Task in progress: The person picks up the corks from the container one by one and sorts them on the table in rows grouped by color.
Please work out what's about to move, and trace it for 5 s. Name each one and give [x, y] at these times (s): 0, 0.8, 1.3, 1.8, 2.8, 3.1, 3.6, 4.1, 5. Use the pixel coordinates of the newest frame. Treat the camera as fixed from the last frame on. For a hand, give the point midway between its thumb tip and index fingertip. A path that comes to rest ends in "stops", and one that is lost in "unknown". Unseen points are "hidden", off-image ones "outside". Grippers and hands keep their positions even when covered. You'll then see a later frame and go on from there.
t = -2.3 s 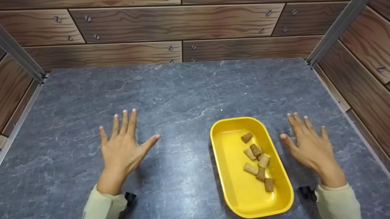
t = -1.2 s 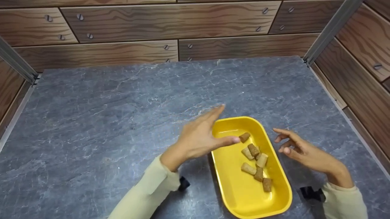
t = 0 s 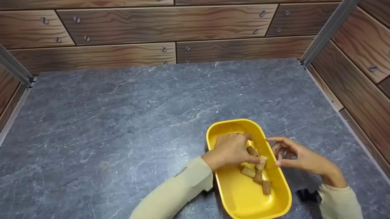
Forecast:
dark brown cork: [252, 151] [251, 149] [228, 142] [196, 140] [188, 149] stops
left hand: [262, 152] [257, 156] [234, 146] [205, 144] [198, 150] [205, 142] [230, 142] [254, 159] [252, 169]

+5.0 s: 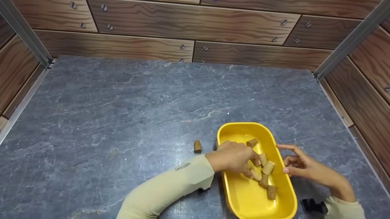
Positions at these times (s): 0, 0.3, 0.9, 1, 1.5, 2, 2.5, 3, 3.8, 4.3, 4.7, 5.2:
light tan cork: [255, 175] [256, 175] [256, 175] [257, 173] [236, 155] [211, 162] [199, 173] [197, 175] stops
left hand: [259, 173] [256, 175] [257, 174] [257, 172] [237, 155] [215, 161] [205, 170] [204, 172] [211, 167] [237, 165] [257, 158] [270, 162]

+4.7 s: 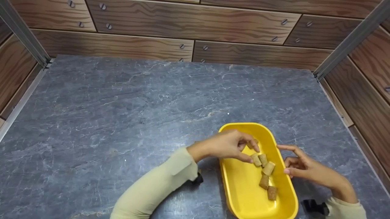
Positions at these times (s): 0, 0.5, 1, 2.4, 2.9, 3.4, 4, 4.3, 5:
light tan cork: [268, 168] [268, 168] [268, 168] [270, 164] [259, 152] [221, 146] [185, 158] [179, 163] [181, 173]
left hand: [258, 159] [271, 163] [274, 165] [273, 165] [261, 155] [226, 149] [191, 159] [186, 164] [187, 177]

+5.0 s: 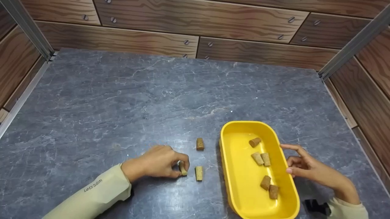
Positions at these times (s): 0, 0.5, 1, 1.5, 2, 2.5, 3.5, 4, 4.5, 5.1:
dark brown cork: [265, 182] [265, 182] [265, 182] [265, 182] [265, 182] [265, 182] [265, 182] [265, 182] [266, 182] [255, 157]
left hand: [189, 173] [191, 171] [188, 172] [188, 175] [202, 162] [237, 157] [276, 176] [273, 181] [270, 183] [257, 160]

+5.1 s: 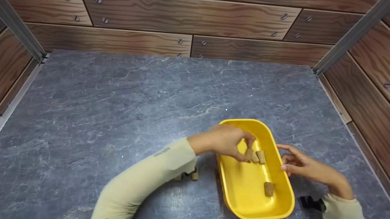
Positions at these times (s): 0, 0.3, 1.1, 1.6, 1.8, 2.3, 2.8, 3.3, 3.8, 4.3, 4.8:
dark brown cork: [249, 155] [233, 142] [185, 135] [177, 143] stops
left hand: [252, 158] [237, 145] [191, 139] [183, 146] [182, 147] [183, 148] [192, 141] [224, 146] [257, 158] [270, 172] [272, 181]

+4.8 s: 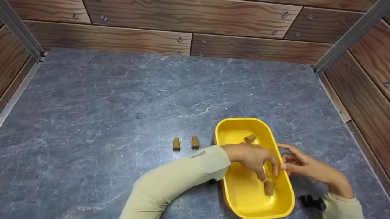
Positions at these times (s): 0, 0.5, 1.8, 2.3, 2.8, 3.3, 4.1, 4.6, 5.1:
dark brown cork: [269, 188] [269, 188] [268, 188] [269, 189] [268, 190] [266, 187] [225, 154] [179, 142] [158, 143]
left hand: [272, 180] [271, 183] [270, 184] [274, 188] [269, 186] [264, 183] [225, 155] [182, 145] [161, 146]

